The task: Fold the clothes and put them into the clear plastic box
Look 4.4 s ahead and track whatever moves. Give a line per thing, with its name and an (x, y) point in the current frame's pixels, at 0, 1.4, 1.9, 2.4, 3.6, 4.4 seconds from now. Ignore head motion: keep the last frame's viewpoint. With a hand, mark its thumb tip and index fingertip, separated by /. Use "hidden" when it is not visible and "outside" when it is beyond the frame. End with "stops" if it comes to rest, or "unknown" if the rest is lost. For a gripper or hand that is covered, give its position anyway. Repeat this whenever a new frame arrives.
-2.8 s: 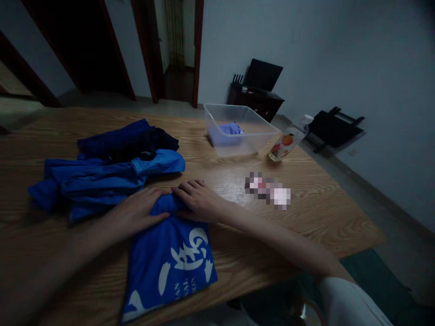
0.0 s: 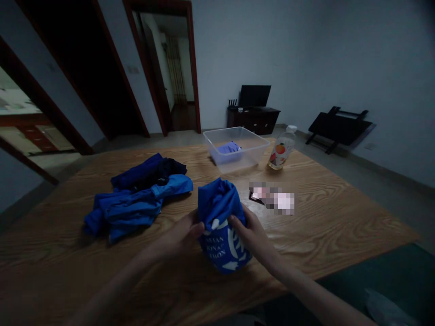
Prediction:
blue shirt with white lettering: (223, 226) hidden (224, 144) stops
light blue two-tone shirt: (173, 187) (173, 187) (173, 187) (173, 187) (214, 228) (205, 239)

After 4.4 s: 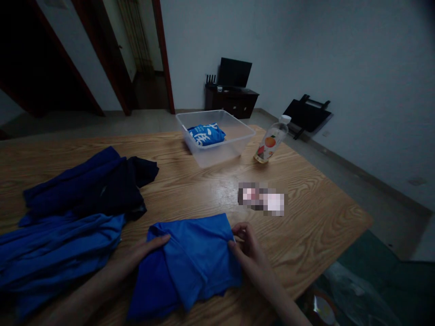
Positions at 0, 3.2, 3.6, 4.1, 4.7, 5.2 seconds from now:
light blue two-tone shirt: (190, 263) (194, 243) (195, 223) (199, 240) (196, 240) (192, 236)
left hand: (172, 230)/(175, 233) (171, 246)/(173, 227) (171, 267)/(169, 231) (170, 287)/(189, 272) (184, 229)/(184, 226) (187, 233)/(189, 217)
right hand: (231, 238)/(233, 234) (212, 228)/(203, 214) (208, 254)/(204, 202) (215, 288)/(195, 278) (212, 228)/(208, 226) (198, 274)/(191, 232)

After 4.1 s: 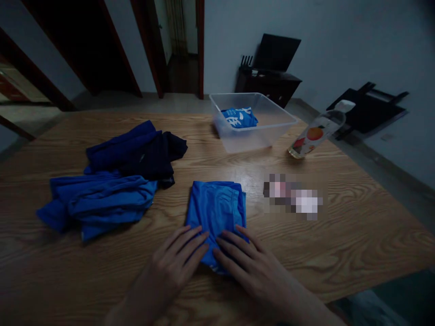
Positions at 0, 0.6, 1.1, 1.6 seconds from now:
light blue two-tone shirt: (217, 220) (217, 220) (212, 215) (212, 209)
left hand: (190, 253)/(208, 245) (209, 205)/(207, 203) (209, 210)/(212, 196) (193, 221)/(207, 206)
right hand: (232, 266)/(214, 252) (236, 211)/(232, 209) (217, 249)/(213, 210) (227, 224)/(222, 207)

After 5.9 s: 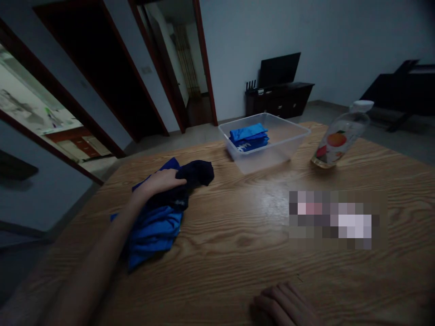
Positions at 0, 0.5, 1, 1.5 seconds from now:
dark navy shorts: (185, 182) (206, 210) (252, 270) (240, 247)

